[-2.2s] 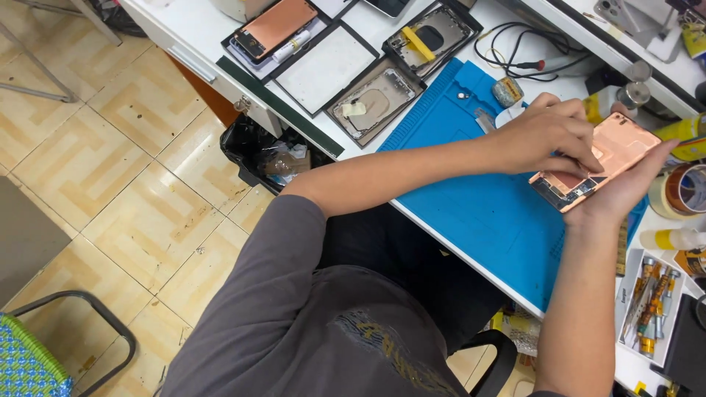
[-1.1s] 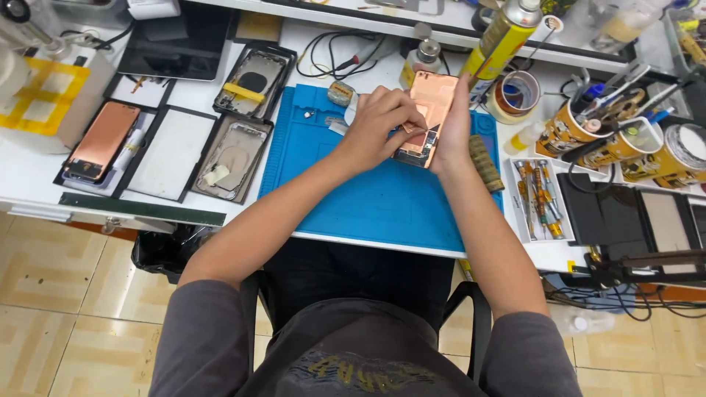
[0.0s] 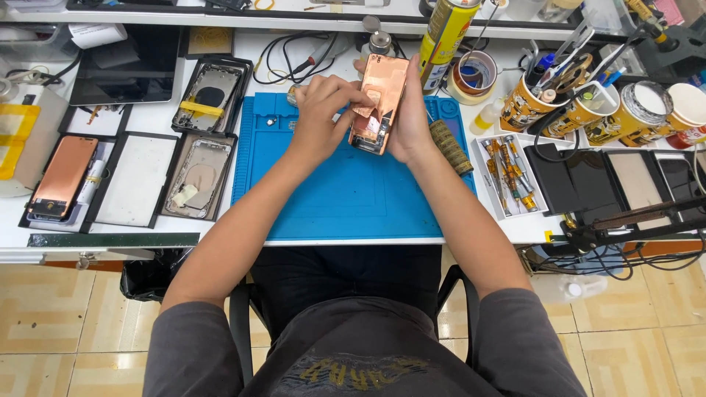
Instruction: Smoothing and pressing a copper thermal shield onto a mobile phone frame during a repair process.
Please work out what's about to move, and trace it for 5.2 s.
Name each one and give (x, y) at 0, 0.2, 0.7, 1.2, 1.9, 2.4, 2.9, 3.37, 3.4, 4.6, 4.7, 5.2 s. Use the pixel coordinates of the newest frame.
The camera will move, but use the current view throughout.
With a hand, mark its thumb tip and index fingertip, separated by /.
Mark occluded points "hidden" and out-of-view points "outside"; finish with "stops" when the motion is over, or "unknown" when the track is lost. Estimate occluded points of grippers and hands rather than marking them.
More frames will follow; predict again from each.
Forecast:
left hand: (360, 104)/(371, 105) (354, 99)/(365, 80) (359, 102)/(372, 101) (362, 109)/(374, 92) (361, 108)/(367, 104) (373, 105)/(384, 93) (367, 107)/(381, 104) (368, 108)/(377, 100) (367, 108)/(376, 100) (379, 114)/(384, 103) (375, 113)/(383, 104) (365, 110)/(379, 104)
right hand: (418, 58)/(359, 59) (408, 65)/(354, 60) (414, 68)/(363, 56) (413, 70)/(362, 54) (413, 75)/(374, 54) (420, 69)/(367, 58) (416, 69)/(370, 53) (415, 70)/(371, 54) (414, 71)/(368, 55) (412, 66)/(366, 54) (413, 66)/(367, 51) (408, 64)/(358, 56)

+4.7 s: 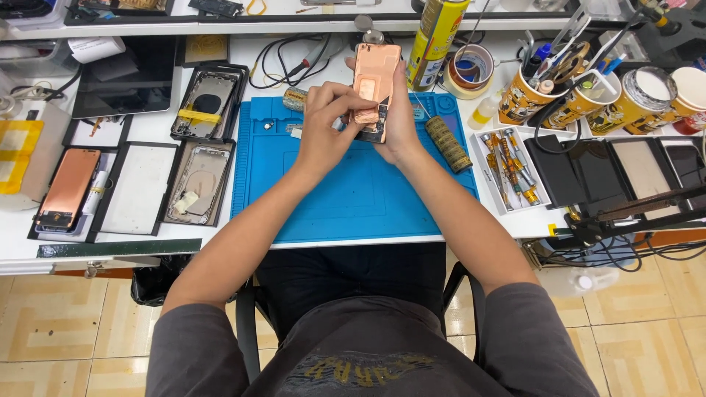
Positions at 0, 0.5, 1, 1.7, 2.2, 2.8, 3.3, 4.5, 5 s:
copper-backed phone screen panel: (374, 93) (371, 95) (364, 98) (360, 101) (363, 107) (365, 105) (364, 108) (364, 110) (365, 114)
left hand: (367, 114)/(375, 104) (357, 111)/(370, 105) (345, 121)/(372, 101) (358, 118)/(360, 119) (342, 128)/(365, 119) (353, 120)/(373, 89) (368, 122)/(373, 118) (360, 124)/(376, 120) (361, 124)/(375, 128)
right hand: (403, 64)/(357, 50) (398, 62)/(348, 57) (385, 65)/(337, 72) (376, 69)/(338, 89) (373, 70)/(342, 87) (376, 68)/(343, 87) (376, 70)/(340, 85) (372, 72)/(337, 89) (367, 74)/(341, 97)

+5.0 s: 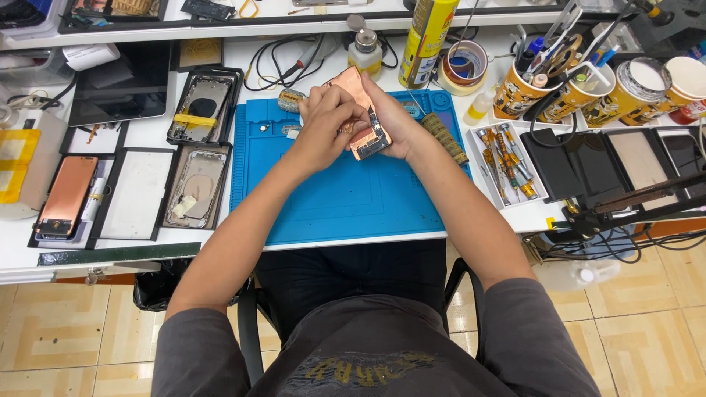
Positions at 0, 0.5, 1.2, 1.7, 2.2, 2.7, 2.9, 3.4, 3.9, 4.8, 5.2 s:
copper-backed phone screen panel: (359, 111) (360, 111) (358, 113) (364, 92) (365, 90) (362, 92) (362, 93) (367, 97) (376, 89) stops
left hand: (355, 121)/(368, 125) (370, 125)/(371, 123) (367, 124)/(366, 127) (359, 112)/(360, 92) (351, 108)/(360, 102) (355, 110)/(355, 105) (351, 114)/(359, 103) (359, 118)/(365, 99) (352, 113)/(369, 102) (352, 112)/(359, 101) (359, 111)/(350, 99)
right hand: (359, 71)/(334, 95) (361, 71)/(337, 96) (358, 71)/(337, 106) (384, 55)/(335, 64) (389, 58)/(342, 58) (384, 59)/(338, 63) (386, 60)/(336, 63) (392, 63)/(344, 66) (406, 58)/(359, 69) (394, 63)/(366, 55) (395, 67)/(369, 50)

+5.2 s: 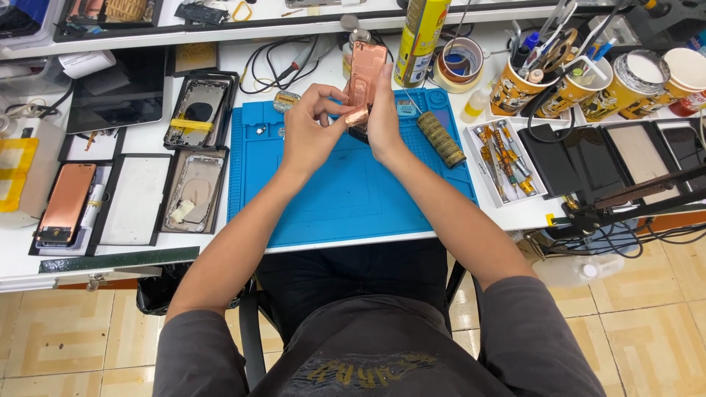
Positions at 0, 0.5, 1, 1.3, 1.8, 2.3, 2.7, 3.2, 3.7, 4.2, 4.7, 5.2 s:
copper-backed phone screen panel: (365, 90) (367, 91) (363, 95) (362, 95) (360, 103) (363, 95) (361, 96) (356, 97) (354, 97) (354, 101) (354, 107) (367, 92)
left hand: (354, 112)/(345, 101) (360, 117)/(359, 93) (350, 110)/(360, 110) (344, 114)/(362, 111) (358, 120)/(363, 119) (359, 119)/(361, 114) (358, 122)/(355, 91) (364, 125)/(365, 112) (362, 123)/(359, 120) (356, 119)/(358, 122) (363, 124)/(360, 121) (359, 118)/(366, 106)
right hand: (389, 67)/(363, 50) (393, 61)/(348, 51) (390, 59)/(343, 54) (385, 59)/(329, 67) (373, 60)/(324, 79) (383, 56)/(332, 68) (384, 56)/(334, 62) (374, 61)/(328, 71) (372, 61)/(330, 68) (370, 61)/(323, 78) (361, 64)/(315, 90) (391, 53)/(341, 61)

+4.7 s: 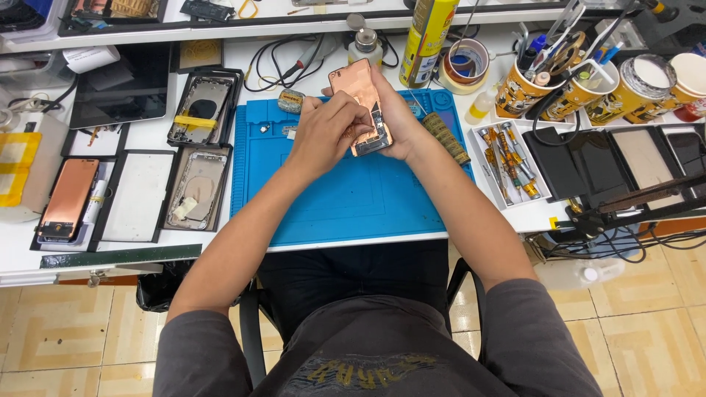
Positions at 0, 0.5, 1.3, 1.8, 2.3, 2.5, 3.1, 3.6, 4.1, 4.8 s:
copper-backed phone screen panel: (361, 106) (374, 91) (376, 87) (373, 90) (373, 91) (376, 93) (382, 91) (377, 94) (375, 95) (370, 91)
left hand: (370, 123)/(367, 120) (366, 117)/(373, 105) (348, 112)/(362, 102) (360, 110)/(363, 99) (356, 117)/(348, 98) (352, 123)/(343, 105) (356, 112)/(369, 105) (359, 111)/(364, 101) (362, 108)/(336, 103) (359, 107)/(346, 94)
right hand: (370, 63)/(322, 88) (399, 53)/(349, 59) (408, 55)/(355, 56) (401, 57)/(349, 53) (397, 65)/(355, 59) (402, 67)/(357, 89) (417, 63)/(366, 65) (410, 65)/(360, 61) (404, 70)/(357, 70) (396, 73)/(354, 54)

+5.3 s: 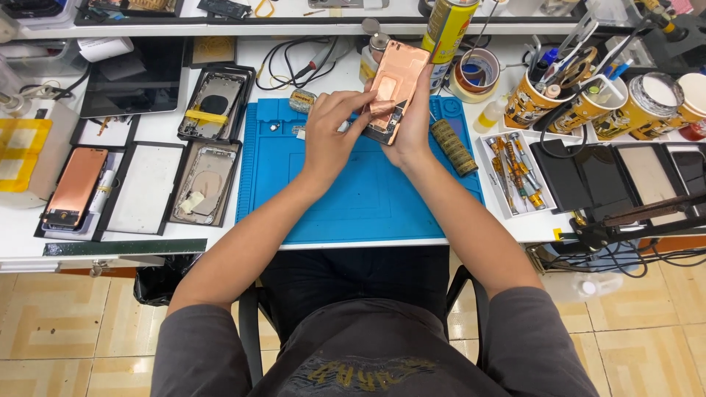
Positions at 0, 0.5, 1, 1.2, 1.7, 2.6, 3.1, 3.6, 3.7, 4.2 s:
copper-backed phone screen panel: (395, 93) (396, 93) (395, 91) (390, 91) (383, 91) (380, 101) (382, 97) (379, 99) stops
left hand: (370, 113)/(373, 93) (367, 109)/(372, 92) (372, 112)/(369, 97) (370, 111)/(353, 102) (369, 112)/(356, 101) (367, 119)/(376, 115) (372, 119)/(372, 109) (370, 121)/(376, 118) (372, 121)/(378, 116) (372, 120)/(382, 123)
right hand: (432, 68)/(377, 56) (434, 70)/(384, 52) (427, 77)/(380, 65) (414, 90)/(378, 67) (397, 97)/(375, 57) (405, 65)/(356, 66) (412, 60)/(364, 54) (405, 64)/(355, 66) (406, 64)/(354, 65) (400, 62)/(346, 79)

